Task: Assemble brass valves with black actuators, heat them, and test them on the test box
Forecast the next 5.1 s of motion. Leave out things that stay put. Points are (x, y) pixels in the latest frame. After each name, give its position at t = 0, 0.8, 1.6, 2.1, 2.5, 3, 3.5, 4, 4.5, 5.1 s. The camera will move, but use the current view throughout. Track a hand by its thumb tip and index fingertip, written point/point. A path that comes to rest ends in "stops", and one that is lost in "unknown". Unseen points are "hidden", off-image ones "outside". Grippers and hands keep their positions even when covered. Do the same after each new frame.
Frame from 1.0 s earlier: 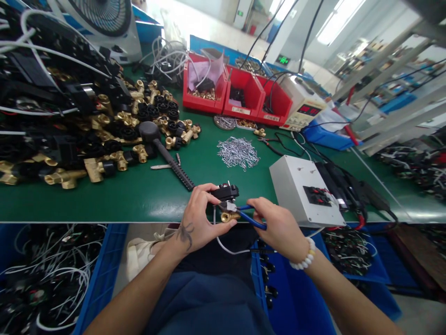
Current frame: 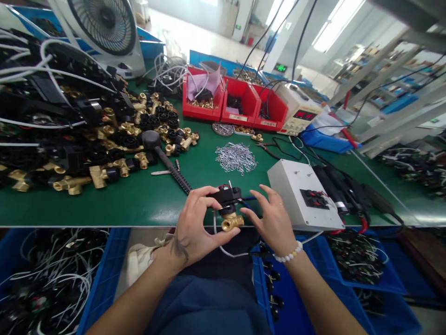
black actuator with brass valve attached: (228, 204) (244, 211) (234, 216) (243, 231) (244, 224) (240, 215) (234, 212) (231, 210) stops
left hand: (234, 223)/(220, 208) (236, 220)/(239, 218) (239, 229)/(225, 195) (253, 257)/(235, 205) (242, 225)/(232, 198) (225, 204)/(229, 198) (218, 200)/(228, 191) (213, 198)/(225, 190) (211, 197)/(228, 190) (215, 198)/(221, 187)
right hand: (241, 206)/(248, 192) (249, 213)/(249, 186) (287, 171)/(289, 170) (288, 169)/(290, 169) (288, 172)/(288, 171) (291, 167)/(292, 173) stops

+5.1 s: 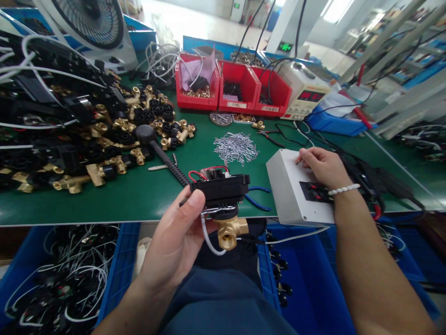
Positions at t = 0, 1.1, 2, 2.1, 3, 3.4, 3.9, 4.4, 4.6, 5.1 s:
black actuator with brass valve attached: (222, 198) (216, 197) (212, 199) (211, 199) (206, 193) (207, 193) (186, 206) (170, 215) (171, 214) (175, 212)
left hand: (203, 188)/(213, 177) (195, 186)/(222, 187) (188, 186)/(212, 187) (188, 187)/(211, 186) (183, 187)/(211, 182) (185, 185)/(213, 183) (191, 194)/(210, 193) (194, 206)/(208, 198) (187, 204)/(211, 196) (184, 201)/(211, 197)

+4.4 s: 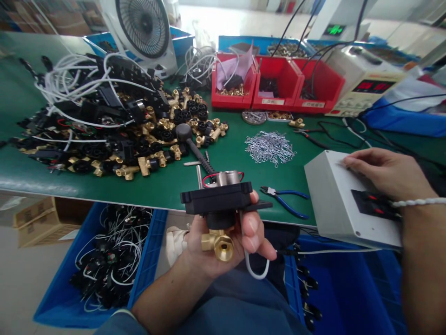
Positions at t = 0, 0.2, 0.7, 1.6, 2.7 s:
black actuator with brass valve attached: (219, 207) (220, 207) (223, 205) (250, 194) (255, 196)
left hand: (244, 202)/(256, 196) (237, 199)/(258, 195) (234, 196)/(257, 195) (224, 180)/(247, 173) (236, 182)/(249, 176)

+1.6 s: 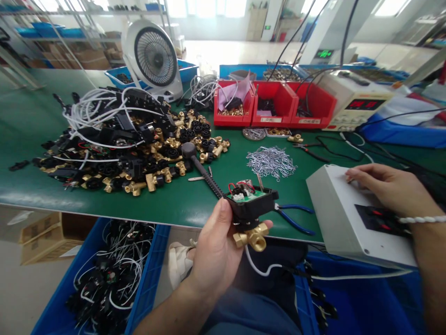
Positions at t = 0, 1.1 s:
left hand: (226, 197)/(247, 191) (237, 201)/(249, 194)

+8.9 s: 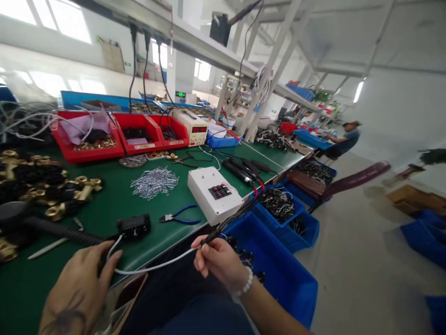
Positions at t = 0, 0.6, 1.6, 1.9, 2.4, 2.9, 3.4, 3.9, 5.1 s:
black actuator with white cable: (134, 227) (134, 227) (134, 227) (134, 227) (134, 227) (129, 232) (147, 238) (160, 256) (143, 256)
white test lead with black connector: hidden (225, 226) (214, 265) (191, 241) (186, 247) (193, 257) stops
left hand: (115, 248)/(103, 247) (181, 259)/(190, 252) (159, 270)/(163, 262) (156, 273)/(163, 263) (156, 272)/(164, 266) (123, 235)/(118, 228) (153, 242)/(138, 223) (171, 270)/(137, 227) (158, 274)/(109, 226)
right hand: (201, 249)/(190, 250) (218, 219)/(221, 222) (228, 238)/(222, 248) (204, 235)/(199, 232) (198, 243)/(194, 240) (210, 307)/(205, 301) (196, 166)/(201, 172) (196, 162)/(201, 176) (182, 192)/(176, 202)

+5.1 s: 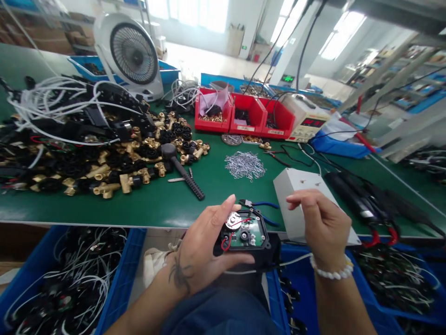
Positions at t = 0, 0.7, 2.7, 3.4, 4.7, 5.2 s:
black actuator with white cable: (242, 233) (224, 213) (224, 207) stops
brass valve with round black mount: hidden hidden hidden (235, 242) (239, 257) (246, 247)
left hand: (255, 260)/(237, 194) (231, 220)/(223, 197) unknown
right hand: (298, 193)/(283, 200) (342, 144)/(311, 165) (184, 228)/(188, 195) (241, 256)/(245, 230) (255, 235)/(228, 244) (257, 255)/(243, 224)

